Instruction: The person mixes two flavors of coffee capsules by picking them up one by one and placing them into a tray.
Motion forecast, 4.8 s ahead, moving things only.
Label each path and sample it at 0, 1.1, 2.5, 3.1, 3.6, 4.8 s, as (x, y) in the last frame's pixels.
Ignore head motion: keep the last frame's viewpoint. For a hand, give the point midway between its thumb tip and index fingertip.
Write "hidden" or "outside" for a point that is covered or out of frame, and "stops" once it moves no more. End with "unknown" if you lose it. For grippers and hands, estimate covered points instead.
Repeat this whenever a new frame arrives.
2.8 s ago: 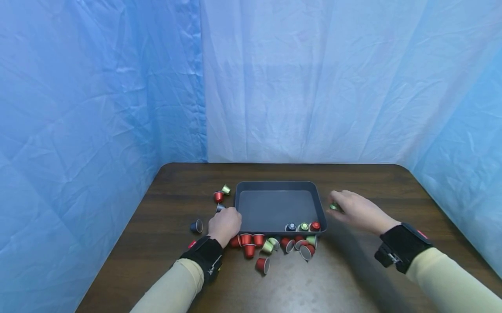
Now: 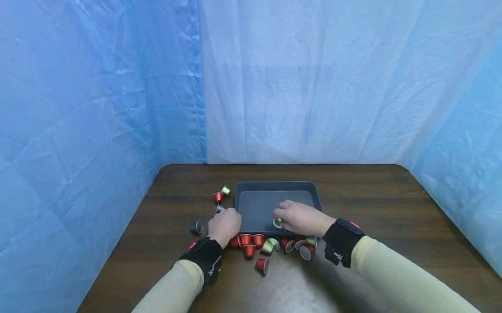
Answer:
red coffee capsule: (307, 252) (307, 252) (307, 252) (307, 252) (307, 252) (309, 263)
right hand: (274, 224) (274, 227) (293, 218) (306, 226) (310, 239) (307, 247)

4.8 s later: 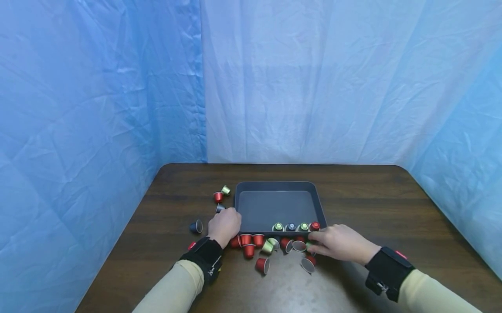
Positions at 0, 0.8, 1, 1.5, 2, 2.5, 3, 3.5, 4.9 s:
green coffee capsule: (310, 245) (317, 247) (316, 245) (314, 234) (309, 225) (304, 222) (297, 220) (285, 220) (265, 226)
red coffee capsule: (309, 263) (324, 271) stops
right hand: (307, 247) (313, 250) (311, 249) (307, 237) (302, 226) (299, 223) (294, 222) (283, 221) (262, 225)

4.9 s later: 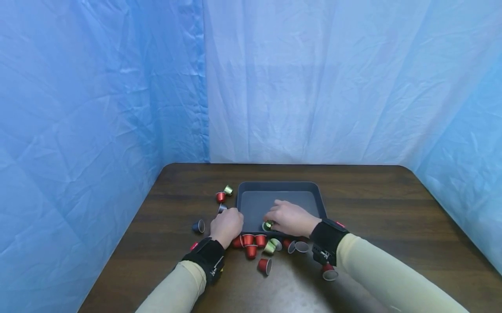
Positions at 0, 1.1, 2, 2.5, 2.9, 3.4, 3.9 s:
red coffee capsule: (329, 273) (329, 273) (329, 273) (329, 273) (326, 265) (321, 256) (321, 249)
right hand: (264, 226) (273, 217) (311, 247) (311, 264) (314, 269) (315, 263) (311, 253)

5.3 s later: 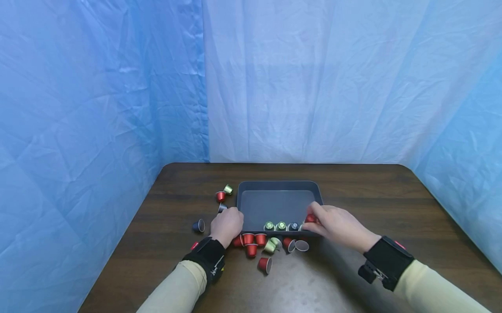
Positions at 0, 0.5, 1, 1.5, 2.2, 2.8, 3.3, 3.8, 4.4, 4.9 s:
red coffee capsule: (311, 219) (312, 219) (307, 220) (289, 216) (262, 218) (259, 223) stops
right hand: (303, 223) (304, 222) (299, 224) (282, 221) (258, 220) (256, 223) (255, 223) (265, 219) (281, 227) (291, 246)

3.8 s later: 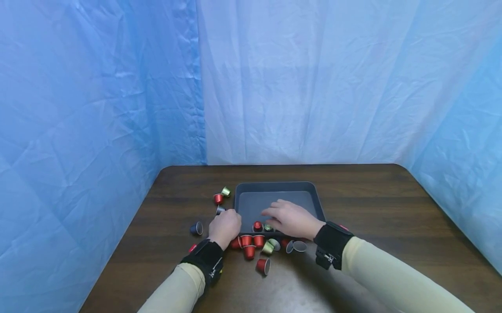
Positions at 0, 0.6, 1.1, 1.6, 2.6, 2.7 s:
right hand: (263, 220) (278, 228) (288, 247) (292, 250) (298, 250) (298, 250)

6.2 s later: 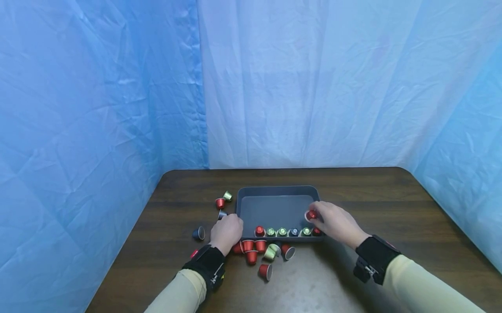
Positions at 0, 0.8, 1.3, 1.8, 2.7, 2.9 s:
right hand: (306, 219) (308, 220) (308, 220) (317, 207) (318, 219) (318, 219)

